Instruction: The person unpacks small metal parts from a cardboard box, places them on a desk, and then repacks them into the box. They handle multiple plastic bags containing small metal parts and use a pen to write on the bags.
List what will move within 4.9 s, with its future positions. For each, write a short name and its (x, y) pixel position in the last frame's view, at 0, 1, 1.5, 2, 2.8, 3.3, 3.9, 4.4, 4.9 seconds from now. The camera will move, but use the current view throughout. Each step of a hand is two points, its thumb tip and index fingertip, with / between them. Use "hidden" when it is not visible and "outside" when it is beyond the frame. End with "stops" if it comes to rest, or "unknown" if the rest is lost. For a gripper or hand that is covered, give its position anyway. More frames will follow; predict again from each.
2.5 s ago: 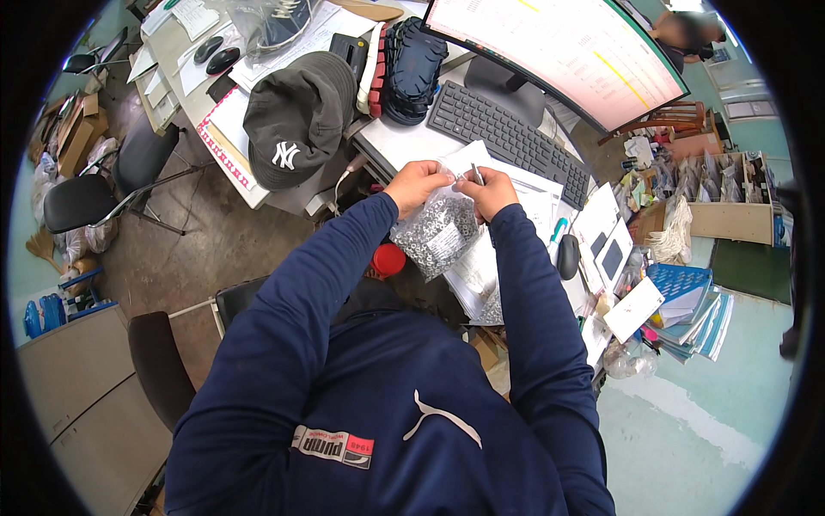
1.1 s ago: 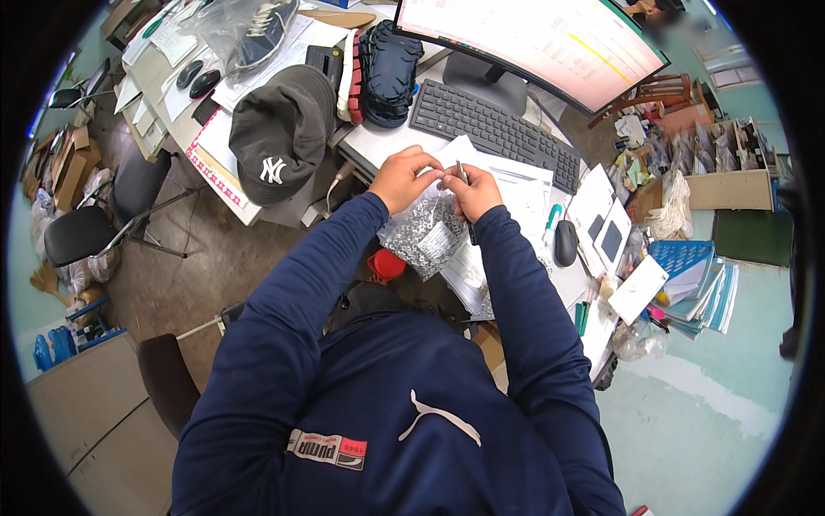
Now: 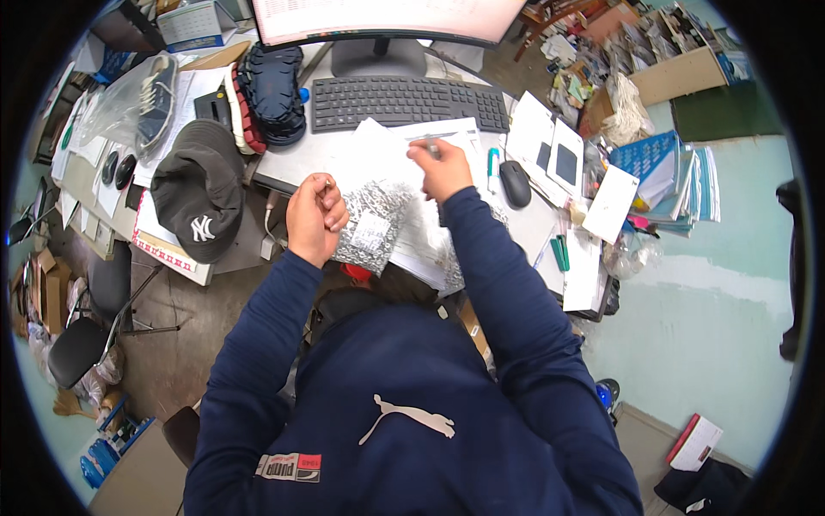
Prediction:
slim black and silver pen-like cutter: (431, 150) (480, 147) (556, 187) (566, 246) (559, 239) (580, 234) (581, 229) (587, 230) (576, 220)
white printed card with small zip bag: (445, 139) (436, 163) (512, 134) (551, 196) (539, 207) (549, 216) (548, 225) stops
left hand: (322, 178)/(330, 185) (359, 222)/(379, 233) (383, 228)/(399, 236) (538, 205)/(527, 207) (556, 214)/(534, 213) (555, 210)/(541, 212) (553, 217)/(540, 222) (554, 211)/(541, 221) (550, 215)/(534, 219)
right hand: (414, 152)/(413, 152) (475, 152)/(477, 153) (560, 158)/(558, 157) (570, 217)/(567, 218) (548, 235)/(561, 214) (563, 226)/(571, 210) (564, 220)/(562, 226) stops

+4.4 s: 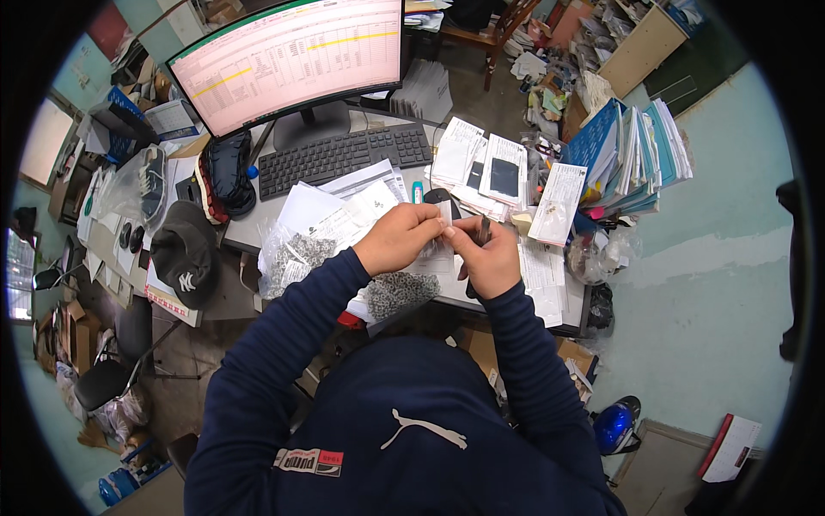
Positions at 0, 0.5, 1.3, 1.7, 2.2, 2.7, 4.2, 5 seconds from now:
slim black and silver pen-like cutter: (483, 235) (477, 228) (457, 227) (445, 218) (449, 204) (448, 197) (490, 198) (519, 213)
white printed card with small zip bag: (434, 243) (439, 242) (415, 251) (405, 246) (408, 241) (406, 238) (422, 228) (440, 263)
left hand: (441, 225)/(436, 239) (437, 230)/(426, 238) (422, 212)/(440, 215) (410, 209)/(422, 213) (428, 199)/(423, 206) (432, 191)/(424, 199) (437, 172)/(434, 172) (455, 211)/(454, 222)
right hand: (450, 233)/(450, 237) (460, 229)/(467, 234) (446, 231)/(454, 232) (434, 220)/(443, 222) (438, 210)/(446, 216) (436, 206)/(443, 213) (467, 200)/(467, 210) (487, 214)/(493, 216)

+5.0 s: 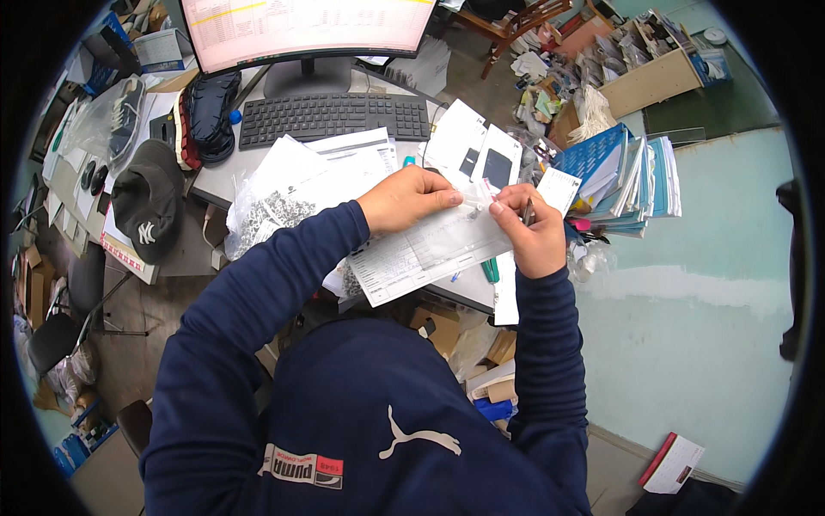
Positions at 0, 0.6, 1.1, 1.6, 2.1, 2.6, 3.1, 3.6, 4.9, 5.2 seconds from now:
clear bag of silver metal eyelets: (353, 279) (353, 279) (353, 279) (362, 254) (367, 253) (415, 247) (439, 230) (449, 246) (465, 246) (459, 255)
slim black and silver pen-like cutter: (527, 214) (546, 213) (461, 261) (427, 213) (436, 219) (469, 254) (484, 253) (519, 295) (495, 233) (470, 233)
white printed card with small zip bag: (432, 248) (449, 234) (345, 161) (325, 163) stops
left hand: (461, 198)/(454, 208) (434, 209)/(431, 214) (320, 150)/(316, 149) (304, 156)/(299, 151) (357, 246)/(352, 247) (375, 231)/(385, 233) (376, 223)/(390, 220) (399, 223)/(431, 245) (416, 246)/(422, 224) (438, 248)/(438, 222)
right hand: (494, 209)/(499, 211) (513, 199)/(518, 211) (443, 258)/(443, 264) (406, 214)/(412, 222) (419, 211)/(418, 218) (463, 224)/(459, 222) (476, 224)/(481, 225) (494, 293)/(504, 292) (479, 222)/(469, 237) (454, 229)/(451, 232)

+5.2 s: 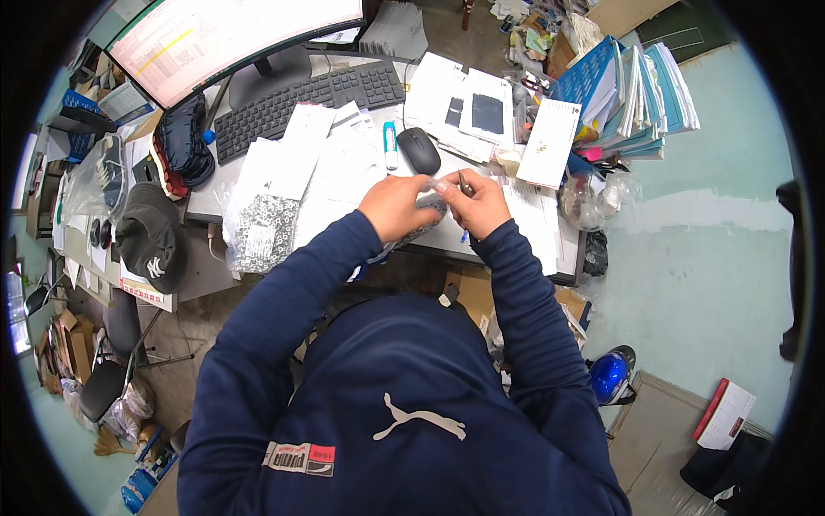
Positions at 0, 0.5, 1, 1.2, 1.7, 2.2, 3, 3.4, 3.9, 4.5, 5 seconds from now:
clear bag of silver metal eyelets: (423, 217) (410, 213) (412, 213) (411, 214) stops
slim black and silver pen-like cutter: (464, 187) (457, 199) (453, 192) (449, 191) (449, 187) (465, 190) (446, 196) (446, 191) (449, 188) stops
left hand: (433, 210)/(429, 183) (419, 174)/(421, 180) (423, 181)/(416, 175) (420, 181)/(415, 178) (419, 183)/(414, 181) (418, 184)/(416, 185) (413, 197)/(412, 190) (416, 197)/(414, 190) (420, 182)/(418, 169) (422, 174)/(420, 165) (424, 169)/(421, 169)
right hand: (445, 186)/(445, 190) (445, 203)/(458, 202) (446, 197)/(455, 195) (444, 196)/(453, 197) (445, 193)/(454, 194) (446, 199)/(452, 190) (427, 204)/(429, 200) (427, 196)/(429, 195) (431, 190)/(432, 188) (430, 185)/(431, 185) (436, 185)/(434, 185)

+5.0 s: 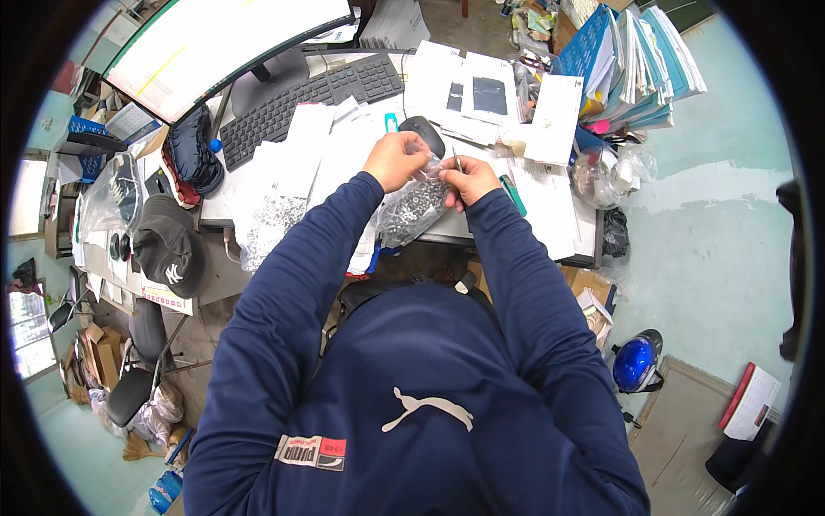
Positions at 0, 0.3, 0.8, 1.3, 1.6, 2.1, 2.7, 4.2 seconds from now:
slim black and silver pen-like cutter: (458, 172) (457, 171) (458, 173) (454, 175) (454, 177) (455, 178) (456, 176) (354, 95)
left hand: (428, 156)/(425, 156) (429, 159)/(426, 159) (427, 160)/(422, 158) (424, 165)/(425, 159) (423, 170)/(423, 166) (430, 173)/(428, 167) (427, 176)/(425, 167) (297, 301)/(299, 302)
right hand: (441, 172)/(440, 171) (441, 174)/(440, 173) (439, 171)/(440, 172) (435, 169)/(436, 170) (436, 170)/(434, 173) (439, 170)/(436, 176) (438, 177)/(433, 178) (346, 106)/(351, 107)

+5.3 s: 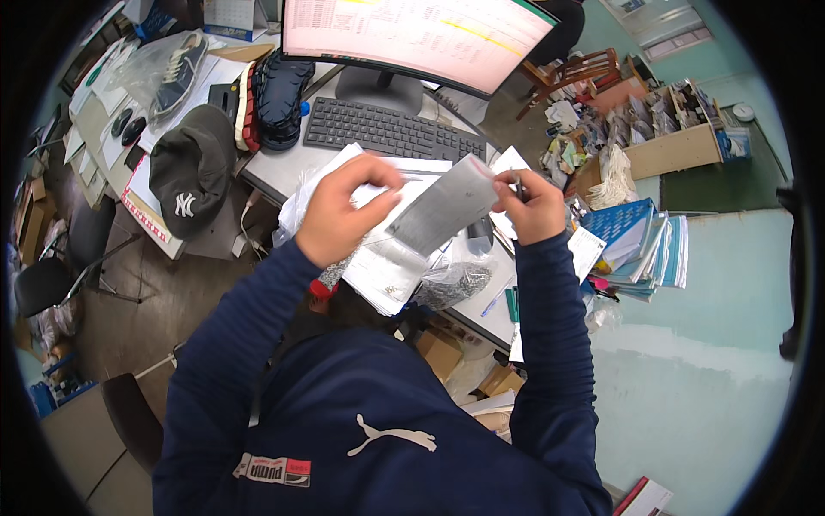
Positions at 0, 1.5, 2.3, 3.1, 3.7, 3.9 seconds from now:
slim black and silver pen-like cutter: (521, 191) (485, 200) (513, 189) (524, 213) (501, 319) (501, 316)
white printed card with small zip bag: (442, 209) (439, 205) (422, 248) (419, 232) (414, 183) (411, 193)
left hand: (391, 200)/(391, 195) (451, 195)/(450, 182) (473, 185)/(461, 184) (457, 149)/(450, 152) (389, 132)/(389, 137) (378, 144)/(376, 148)
right hand: (499, 187)/(499, 184) (467, 201)/(474, 192) (478, 198)/(488, 201) (505, 220)/(502, 224) (498, 322)/(496, 313) (502, 314)/(501, 304)

